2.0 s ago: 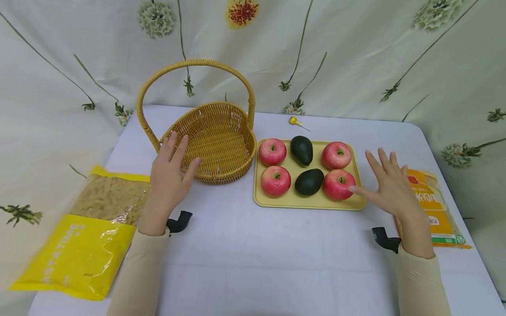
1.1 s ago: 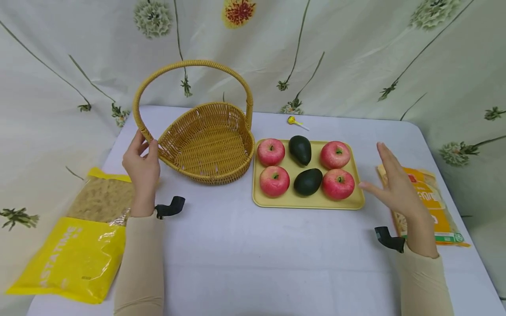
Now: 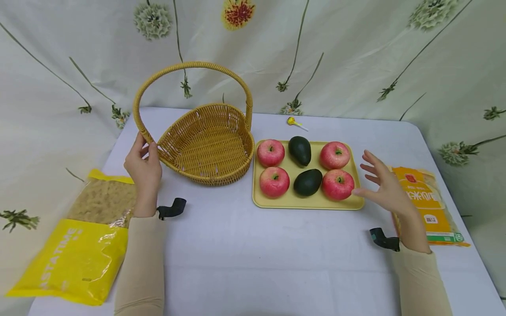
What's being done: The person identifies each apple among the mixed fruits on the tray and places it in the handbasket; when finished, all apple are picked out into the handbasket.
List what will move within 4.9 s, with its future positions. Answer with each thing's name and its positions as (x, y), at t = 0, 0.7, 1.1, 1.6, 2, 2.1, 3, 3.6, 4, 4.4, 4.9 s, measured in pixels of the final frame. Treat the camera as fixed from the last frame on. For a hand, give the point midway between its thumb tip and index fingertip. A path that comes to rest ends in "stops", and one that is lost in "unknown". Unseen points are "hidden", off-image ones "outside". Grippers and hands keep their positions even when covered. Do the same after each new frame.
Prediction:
red apple: (338, 184) (338, 184) (338, 184) (338, 184) (338, 184) (338, 184) (340, 184) (343, 167) (327, 153) (293, 142) (251, 138)
right hand: (345, 169) (336, 177) (332, 180) (329, 182) (326, 182) (326, 181) (328, 181) (330, 164) (314, 150) (280, 140) (238, 135)

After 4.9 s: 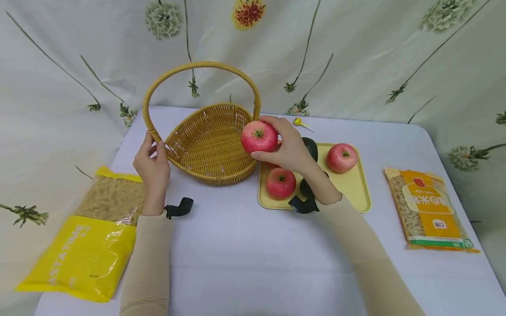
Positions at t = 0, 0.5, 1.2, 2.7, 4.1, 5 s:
red apple: (259, 139) (227, 132) (211, 128) (209, 138) stops
right hand: (246, 136) (213, 129) (202, 127) (203, 138) (205, 134) (225, 150)

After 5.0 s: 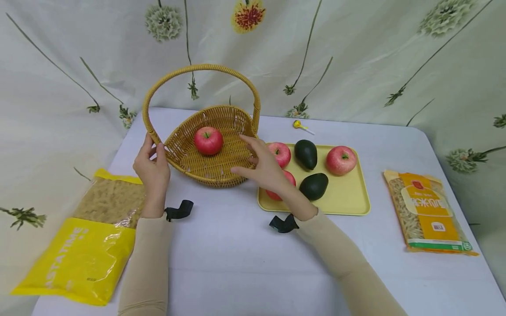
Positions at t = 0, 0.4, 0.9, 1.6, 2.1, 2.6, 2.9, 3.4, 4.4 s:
right hand: (225, 152) (255, 159) (306, 153) (357, 142) (356, 143) unknown

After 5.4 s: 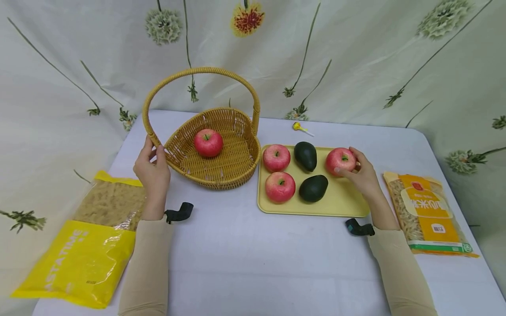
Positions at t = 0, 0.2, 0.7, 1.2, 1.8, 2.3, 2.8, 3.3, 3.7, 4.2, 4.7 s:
red apple: (340, 162) (341, 162) (341, 162) (347, 157) (339, 149) (308, 141) (258, 143) (226, 150) (219, 155) (214, 156) (207, 159)
right hand: (333, 157) (333, 157) (334, 156) (339, 151) (331, 143) (300, 135) (248, 139) (214, 146) (207, 150) (202, 152) (196, 154)

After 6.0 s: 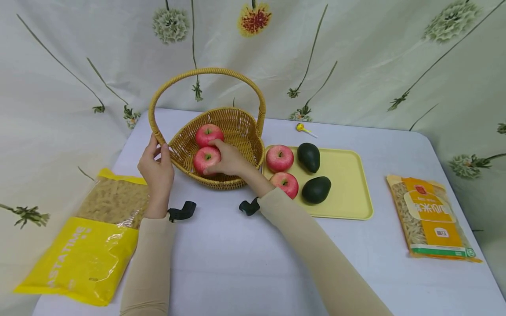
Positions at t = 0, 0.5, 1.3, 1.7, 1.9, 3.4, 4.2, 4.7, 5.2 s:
right hand: (196, 156) (197, 151) (243, 152) (272, 142) (277, 141) (269, 151) (268, 154) unknown

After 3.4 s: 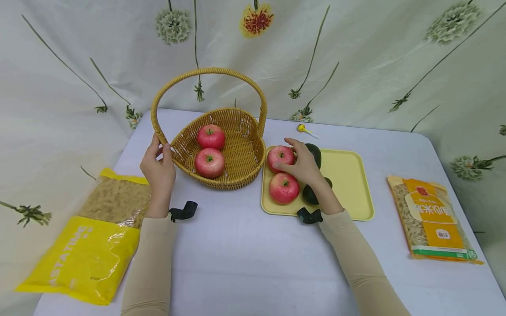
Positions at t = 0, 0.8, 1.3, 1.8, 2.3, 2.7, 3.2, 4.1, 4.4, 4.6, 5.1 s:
red apple: (280, 159) (280, 159) (281, 158) (281, 157) (285, 149) (294, 143) (285, 144) (236, 136) (233, 135) stops

